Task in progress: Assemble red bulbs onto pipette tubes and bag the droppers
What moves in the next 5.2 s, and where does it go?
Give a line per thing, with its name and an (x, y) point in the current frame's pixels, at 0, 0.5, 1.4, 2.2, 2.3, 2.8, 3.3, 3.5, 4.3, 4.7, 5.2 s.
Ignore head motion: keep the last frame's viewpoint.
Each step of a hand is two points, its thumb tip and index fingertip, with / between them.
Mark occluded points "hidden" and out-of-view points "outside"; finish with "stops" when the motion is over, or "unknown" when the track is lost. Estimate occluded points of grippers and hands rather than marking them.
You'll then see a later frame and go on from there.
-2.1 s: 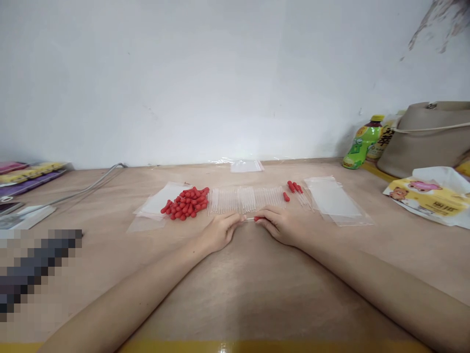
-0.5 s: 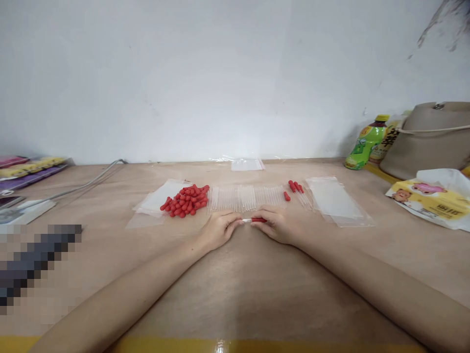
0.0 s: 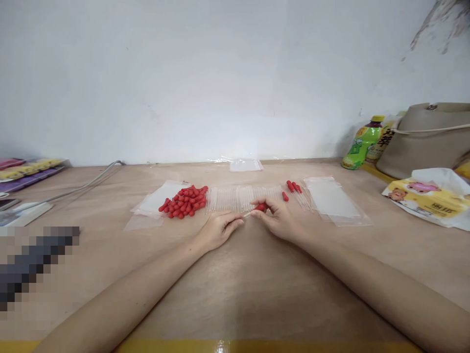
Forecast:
red rubber bulb: (261, 207) (296, 172) hidden hidden hidden hidden hidden hidden hidden hidden hidden
clear pipette tube: (248, 214) (296, 192) hidden hidden hidden hidden hidden hidden hidden hidden hidden
red rubber bulb: (285, 196) (285, 196) (283, 197) (259, 215) (259, 216) (261, 213) (257, 221) (257, 220) (257, 226) (259, 219) (261, 221)
clear pipette tube: hidden hidden hidden hidden hidden (241, 208) (243, 222) (243, 222) (246, 226) stops
left hand: (243, 222)/(246, 220) (244, 225)/(247, 212) (244, 226)/(247, 217) (241, 193)/(232, 193) (242, 192)/(232, 193) (239, 213)/(238, 214) (236, 225)/(241, 225) (236, 224)/(241, 225) (238, 228)/(244, 231) (238, 224)/(244, 218) (239, 225)/(243, 225)
right hand: (253, 211)/(252, 206) (292, 174)/(293, 171) (285, 195)/(290, 201) (264, 219)/(268, 221) (263, 219)/(267, 220) (263, 218)/(255, 212) (260, 223)/(250, 222) (259, 222)/(252, 222) (257, 228)/(252, 229) (259, 221)/(255, 220) (261, 224)/(256, 223)

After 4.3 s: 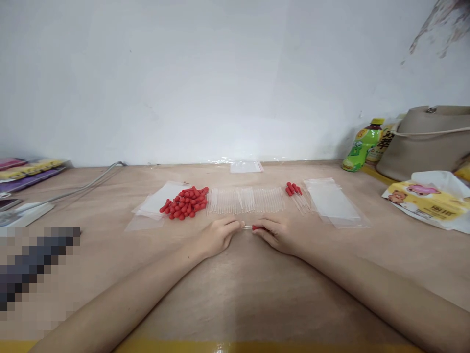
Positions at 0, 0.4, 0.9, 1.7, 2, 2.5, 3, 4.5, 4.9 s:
red rubber bulb: (257, 227) (259, 220) (261, 223) (263, 223) (260, 221) (259, 223) (263, 209) (289, 186) hidden
clear pipette tube: (246, 227) (246, 222) (246, 224) (248, 225) (246, 223) (246, 225) (250, 216) hidden hidden
left hand: (238, 229)/(244, 232) (238, 225)/(245, 220) (239, 226)/(243, 226) (243, 227)/(248, 227) (239, 225)/(243, 227) (240, 227)/(243, 230) (242, 225)/(246, 223) (242, 225)/(247, 226) (230, 214)/(231, 215)
right hand: (257, 230)/(252, 230) (259, 222)/(255, 222) (261, 225)/(256, 225) (253, 232)/(251, 219) (259, 225)/(255, 222) (257, 228)/(252, 225) (259, 210)/(256, 202) (282, 197)/(286, 197) (278, 193)/(281, 199)

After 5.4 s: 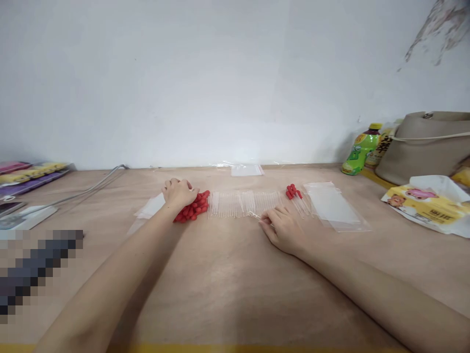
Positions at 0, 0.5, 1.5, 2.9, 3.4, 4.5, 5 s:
red rubber bulb: hidden (203, 184) (238, 222) (239, 228) (240, 231) (239, 232) (276, 187)
clear pipette tube: (255, 215) (254, 216) (251, 221) (254, 227) (253, 230) (251, 231) (284, 198)
left hand: (198, 188)/(190, 189) (209, 185)/(208, 186) (238, 222)/(242, 223) (243, 229)/(247, 226) (244, 233)/(247, 232) (244, 234)/(247, 232) (242, 232)/(244, 217)
right hand: (265, 219)/(268, 222) (266, 221)/(269, 226) (263, 225)/(257, 224) (264, 227)/(262, 227) (261, 228)/(260, 232) (255, 228)/(259, 241) (283, 200)/(289, 211)

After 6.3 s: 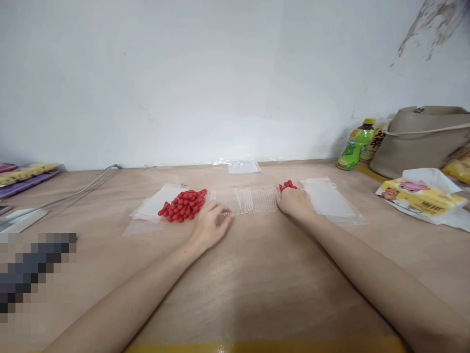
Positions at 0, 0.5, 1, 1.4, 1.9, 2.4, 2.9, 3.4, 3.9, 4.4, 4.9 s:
red rubber bulb: hidden hidden (202, 183) (216, 184) (233, 221) (235, 220) (237, 228) (235, 224) (237, 229) (239, 228) (282, 187)
clear pipette tube: hidden (252, 209) (253, 210) (253, 211) (248, 218) (248, 220) (250, 225) (249, 223) (249, 228) (251, 226) (288, 196)
left hand: (230, 214)/(230, 213) (201, 186)/(203, 187) (204, 184)/(204, 184) (218, 189)/(222, 183) (239, 224)/(233, 219) (240, 225)/(241, 220) (242, 231)/(244, 232) (242, 227)/(243, 224) (243, 232)/(245, 229) (243, 231)/(244, 224) (241, 230)/(241, 224)
right hand: (279, 191)/(281, 196) (263, 217)/(256, 212) (262, 217)/(256, 214) (264, 216)/(260, 217) (259, 222)/(254, 223) (258, 222)/(253, 225) (260, 224)/(255, 227) (259, 223)/(255, 226) (256, 226)/(259, 233) (258, 224)/(259, 227) (287, 193)/(295, 202)

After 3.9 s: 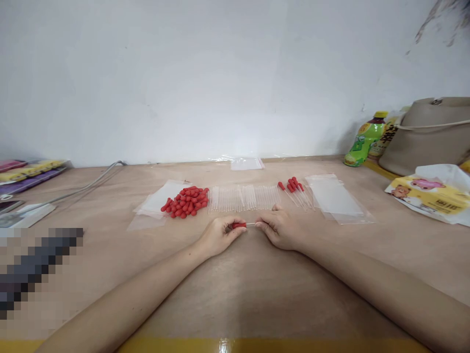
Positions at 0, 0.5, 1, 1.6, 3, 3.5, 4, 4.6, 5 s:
red rubber bulb: (239, 226) (242, 224) (286, 184) (286, 186) hidden hidden hidden hidden hidden
clear pipette tube: (252, 225) (254, 223) (292, 193) hidden hidden hidden hidden hidden hidden
red rubber bulb: hidden hidden hidden hidden hidden (165, 207) (165, 196) (241, 216) (240, 219)
clear pipette tube: hidden hidden hidden hidden (260, 204) (255, 209) (255, 211) (253, 215) (253, 219)
left hand: (245, 229)/(248, 226) (245, 227)/(246, 221) (243, 227)/(244, 221) (243, 226)/(244, 223) (197, 184)/(196, 187) (173, 204)/(166, 203) (173, 191)/(166, 197) (241, 217)/(244, 218) (243, 220)/(245, 221)
right hand: (259, 223)/(261, 230) (261, 221)/(262, 224) (291, 190)/(299, 199) (286, 192)/(295, 201) (270, 211)/(265, 207) (269, 214)/(262, 213) (267, 214)/(261, 215) (264, 217)/(259, 217) (263, 221)/(256, 222)

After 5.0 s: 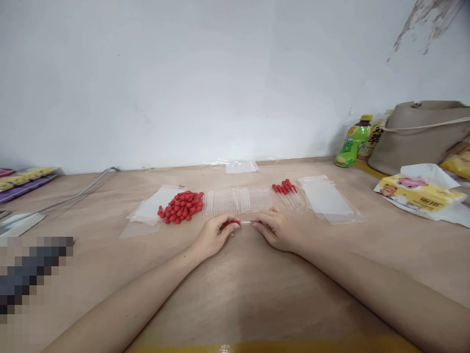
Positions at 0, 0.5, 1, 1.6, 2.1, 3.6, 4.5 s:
red rubber bulb: (235, 223) (235, 227) (234, 231) (231, 224) (232, 227) (236, 225) (279, 188)
clear pipette tube: (248, 223) (247, 225) (247, 228) (247, 223) (248, 225) (252, 227) (285, 197)
left hand: (237, 224)/(240, 224) (239, 228)/(242, 229) (242, 233)/(242, 232) (237, 227)/(239, 221) (241, 230)/(240, 229) (240, 231)/(239, 214) (240, 232)/(239, 226)
right hand: (257, 224)/(250, 225) (256, 225)/(251, 227) (255, 228)/(258, 236) (256, 225)/(253, 226) (256, 224)/(260, 233) (257, 229)/(262, 240) (283, 194)/(293, 206)

